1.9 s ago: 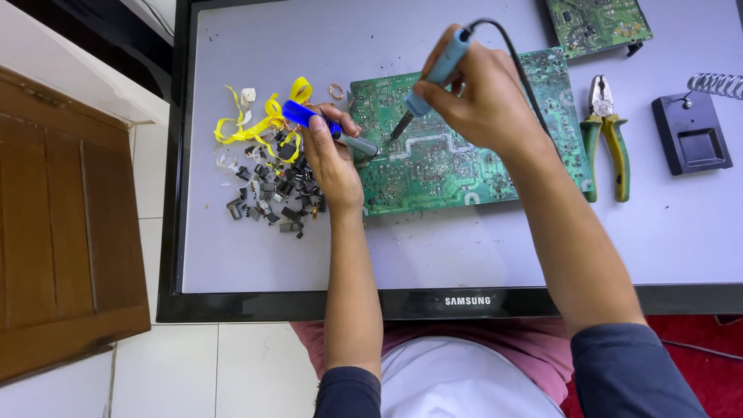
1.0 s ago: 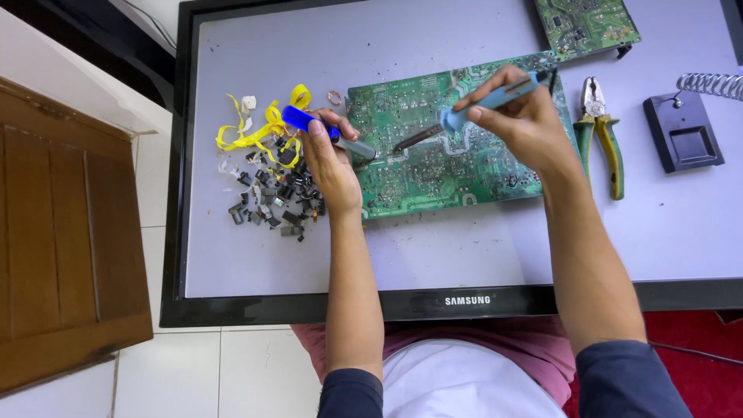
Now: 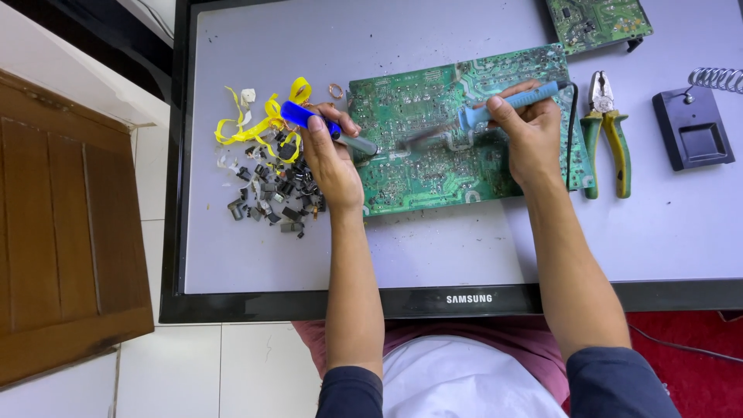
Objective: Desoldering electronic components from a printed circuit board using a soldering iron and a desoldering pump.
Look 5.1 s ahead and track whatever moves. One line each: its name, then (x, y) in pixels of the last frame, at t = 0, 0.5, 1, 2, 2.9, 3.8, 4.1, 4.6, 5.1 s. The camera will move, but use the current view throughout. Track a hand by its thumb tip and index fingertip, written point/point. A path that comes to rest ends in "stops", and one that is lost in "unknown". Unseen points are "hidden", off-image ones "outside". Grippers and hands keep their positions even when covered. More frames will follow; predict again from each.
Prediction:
light blue soldering iron: (482, 114) (482, 115) (477, 114) (430, 121) (491, 116) (478, 121) (484, 122) (478, 119) (471, 117)
blue and grey desoldering pump: (331, 129) (333, 131) (331, 128) (327, 130) (341, 123) (333, 131) (339, 136) (338, 145) (346, 130)
left hand: (312, 122)/(336, 118) (315, 125)/(339, 121) (314, 123)/(336, 118) (306, 123)/(329, 120) (352, 118)/(347, 107) (325, 123)/(336, 113) (305, 138)/(347, 124) (300, 142)/(354, 156) (340, 125)/(360, 122)
right hand: (489, 94)/(499, 96) (492, 96)/(500, 96) (488, 96)/(498, 99) (417, 135)/(418, 123) (486, 108)/(496, 105) (483, 107)/(490, 108) (492, 105)/(500, 105) (484, 105)/(492, 106) (473, 106)/(482, 105)

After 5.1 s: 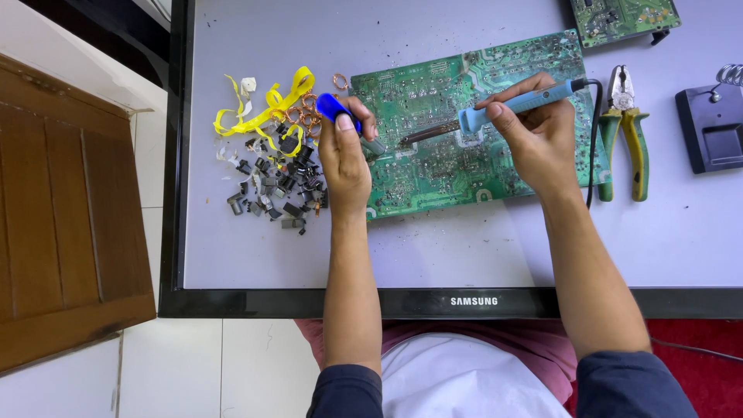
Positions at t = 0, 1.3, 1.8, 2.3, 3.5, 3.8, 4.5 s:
light blue soldering iron: (485, 114) (474, 140) (511, 142) (515, 135) (496, 126) (507, 125) (505, 123)
blue and grey desoldering pump: (352, 125) (338, 118) (358, 118) (365, 120) (345, 142) (344, 141) (349, 127)
left hand: (346, 119)/(367, 116) (351, 112)/(339, 97) (377, 111)/(365, 98) (386, 119)/(385, 109) (300, 144)/(362, 152) (306, 132)/(358, 150) (341, 122)/(365, 117)
right hand: (489, 102)/(498, 100) (456, 155)/(454, 146) (506, 144)/(510, 133) (510, 129)/(516, 121) (509, 107)/(513, 108) (526, 102)/(530, 108) (523, 109)/(524, 112)

